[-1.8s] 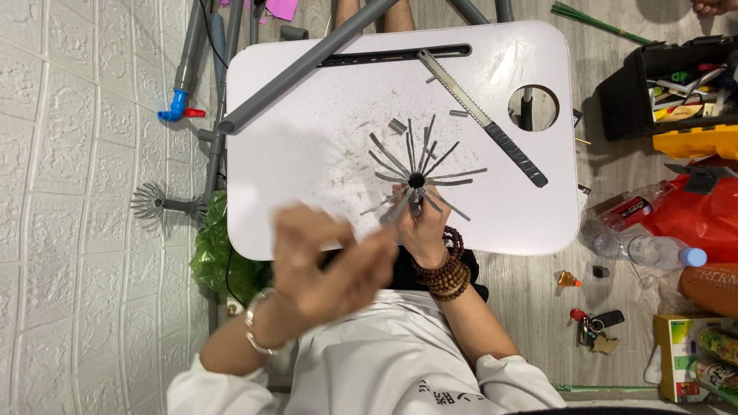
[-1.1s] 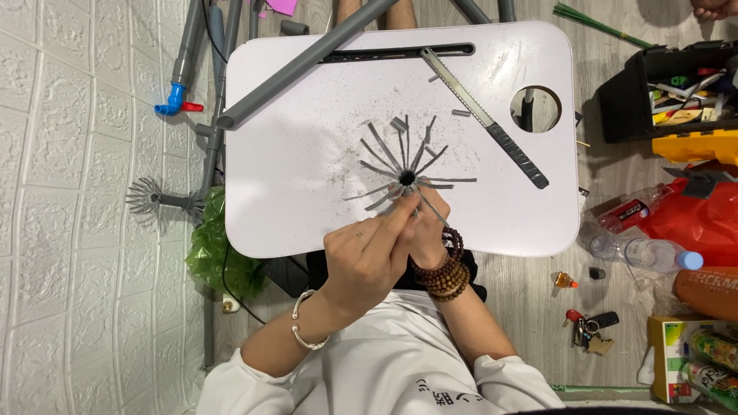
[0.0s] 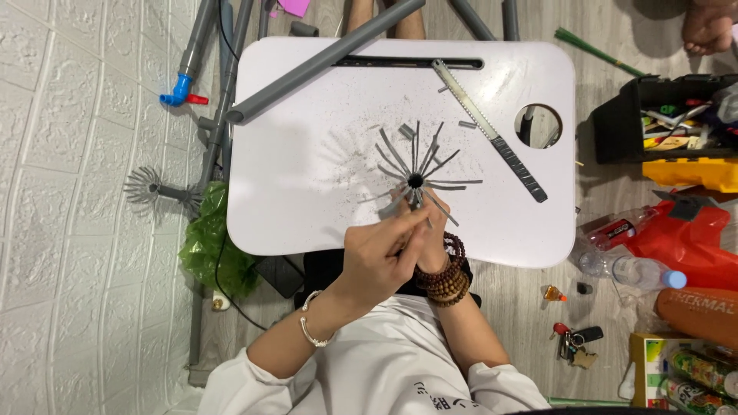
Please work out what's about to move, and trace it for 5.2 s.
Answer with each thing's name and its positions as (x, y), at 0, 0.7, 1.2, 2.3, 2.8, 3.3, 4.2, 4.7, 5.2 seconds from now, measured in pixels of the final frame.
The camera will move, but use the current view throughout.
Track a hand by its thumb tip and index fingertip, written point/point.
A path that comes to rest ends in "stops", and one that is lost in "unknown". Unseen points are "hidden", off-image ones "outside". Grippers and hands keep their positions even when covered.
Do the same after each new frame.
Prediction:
gray PVC pipe with splayed strips at one end: (415, 189) (504, 103) (492, 84) (438, 188) (436, 201) (432, 199) (432, 193) (441, 198) (451, 206)
left hand: (424, 229)/(425, 214) (387, 273)/(381, 246) (390, 264)/(386, 237) (414, 200)/(419, 183) (406, 223)/(414, 220) (397, 237)/(402, 224) (384, 219)/(386, 183) (404, 226)/(421, 202) (408, 253)/(419, 240)
right hand: (406, 200)/(400, 202) (462, 108)/(456, 109) (442, 86)/(437, 107) (412, 218)/(411, 223) (407, 231)/(399, 220) (407, 228)/(390, 225) (405, 207)/(401, 196) (404, 200)/(400, 200) (402, 216)/(396, 208)

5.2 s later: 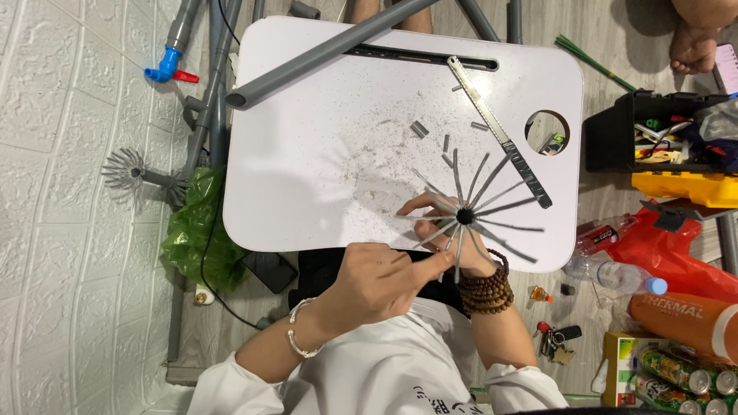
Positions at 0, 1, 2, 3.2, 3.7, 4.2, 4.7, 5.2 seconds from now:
gray PVC pipe with splayed strips at one end: (464, 218) (451, 213) (447, 200) (459, 202) (453, 213) (444, 207) (439, 202) (433, 201)
left hand: (426, 268)/(444, 258) (442, 269)/(436, 241) (439, 233)/(436, 207) (442, 265)/(445, 250) (441, 280)/(431, 260) (446, 291)/(430, 246) (422, 233)/(413, 213) (432, 235)/(426, 226)
right hand: (413, 225)/(404, 216) (418, 212)/(416, 197) (426, 205)/(417, 193) (428, 198)/(429, 178) (423, 207)/(423, 186) (435, 207)/(432, 182) (426, 217)/(422, 208) (424, 220)/(423, 212)

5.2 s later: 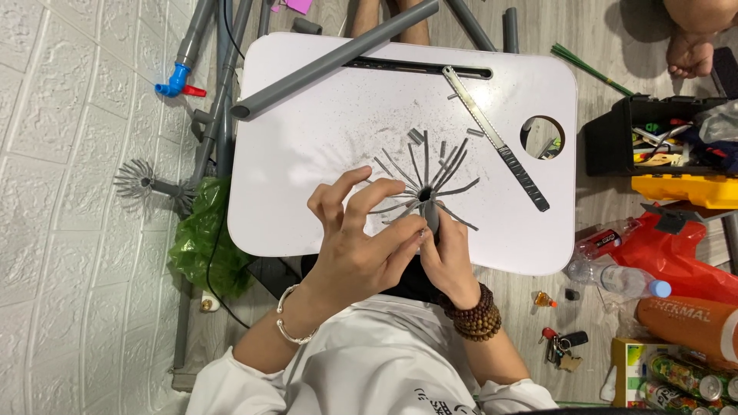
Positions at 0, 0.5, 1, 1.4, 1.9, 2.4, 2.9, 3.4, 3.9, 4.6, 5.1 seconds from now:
left hand: (424, 235)/(418, 227) (414, 237)/(403, 217) (417, 231)/(416, 224) (418, 235)/(416, 234) (422, 239)/(414, 217) (424, 221)/(410, 211) (416, 219)/(406, 210) (418, 237)/(413, 215) (423, 238)/(418, 217) (403, 238)/(405, 233) (420, 234)/(409, 204)
right hand: (421, 222)/(420, 215) (418, 218)/(419, 219) (425, 214)/(425, 204) (427, 215)/(427, 200) (425, 214)/(427, 199) (420, 217)/(427, 195) (413, 223)/(417, 211) (418, 233)/(410, 228) (427, 230)/(418, 216) (426, 229)/(422, 213) (420, 226)/(422, 201)

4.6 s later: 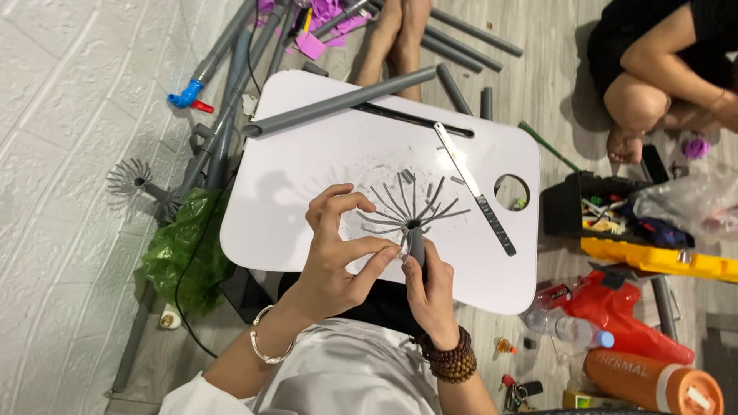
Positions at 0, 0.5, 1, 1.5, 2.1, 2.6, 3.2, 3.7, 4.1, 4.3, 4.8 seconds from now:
gray PVC pipe with splayed strips at one end: (415, 232) (408, 229) (408, 237) (407, 238) (408, 233) (402, 229) (410, 224) (401, 224) (407, 223) stops
left hand: (392, 254)/(393, 250) (407, 252)/(400, 224) (405, 252)/(399, 233) (407, 259)/(398, 239) (402, 257)/(400, 251) (405, 238)/(393, 220) (411, 249)/(407, 242) (402, 239)/(397, 225) (411, 231)/(404, 226) (413, 239)/(407, 234) (410, 245)/(407, 242)
right hand: (408, 253)/(405, 238) (403, 249)/(407, 227) (400, 254)/(407, 233) (399, 257)/(407, 237) (403, 252)/(414, 229) (400, 247)/(415, 222) (404, 245)/(423, 218) (402, 245)/(420, 221) (401, 243)/(416, 227) (403, 243)/(419, 222) (404, 242)/(425, 213)

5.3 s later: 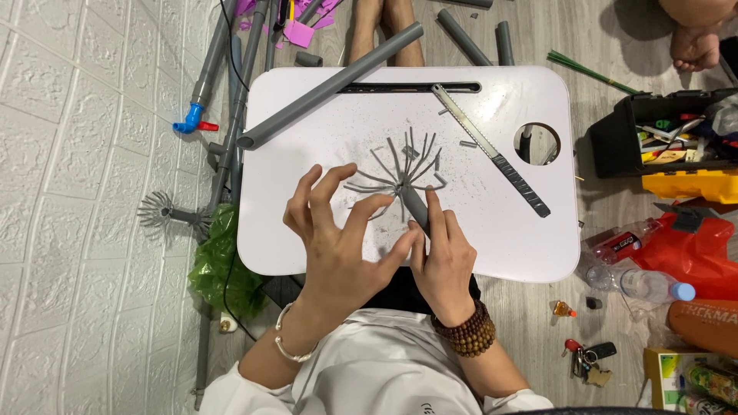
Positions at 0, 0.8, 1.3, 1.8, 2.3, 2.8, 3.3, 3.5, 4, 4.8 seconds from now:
gray PVC pipe with splayed strips at one end: (409, 196) (410, 197) (414, 199) (418, 208) (425, 215) (434, 238) (445, 229) (445, 229) (448, 234) (460, 248)
left hand: (411, 232)/(387, 206) (399, 218)/(396, 212) (402, 225)/(397, 217) (408, 218)/(396, 208) (410, 231)/(408, 217) (423, 275)/(425, 250) (431, 274)/(426, 252) (419, 269)/(412, 252) (420, 287)/(414, 277) (385, 264)/(398, 243)
right hand: (416, 224)/(431, 190) (416, 224)/(429, 191) (421, 223)/(434, 192) (423, 227)/(432, 209) (424, 231)/(433, 217) (434, 249)/(435, 243) (441, 245)/(442, 237) (444, 244)/(448, 228) (457, 250)/(460, 233) (460, 264)/(455, 262)

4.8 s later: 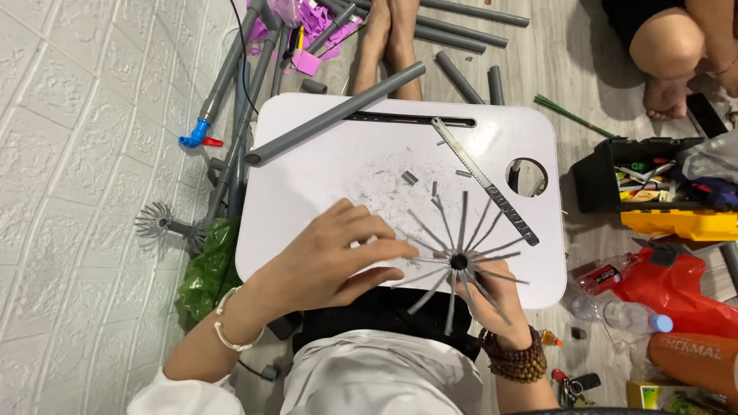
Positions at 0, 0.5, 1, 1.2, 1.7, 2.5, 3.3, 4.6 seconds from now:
gray PVC pipe with splayed strips at one end: (460, 265) (460, 250) (425, 191) (381, 183) (362, 171) (364, 170) (355, 187) (348, 191)
left hand: (396, 273)/(409, 253) (388, 261)/(399, 251) (346, 213)/(347, 203) (364, 212)/(358, 188) (378, 201)/(355, 162) (370, 194)/(362, 168) (365, 194)/(364, 181) (371, 192)/(368, 194)
right hand: (461, 281)/(455, 279) (460, 278)/(451, 267) (467, 208)/(458, 192) (418, 172)/(410, 171) (356, 168)/(356, 152) (379, 192)/(378, 191) (393, 207)/(384, 200) (384, 222)/(373, 219)

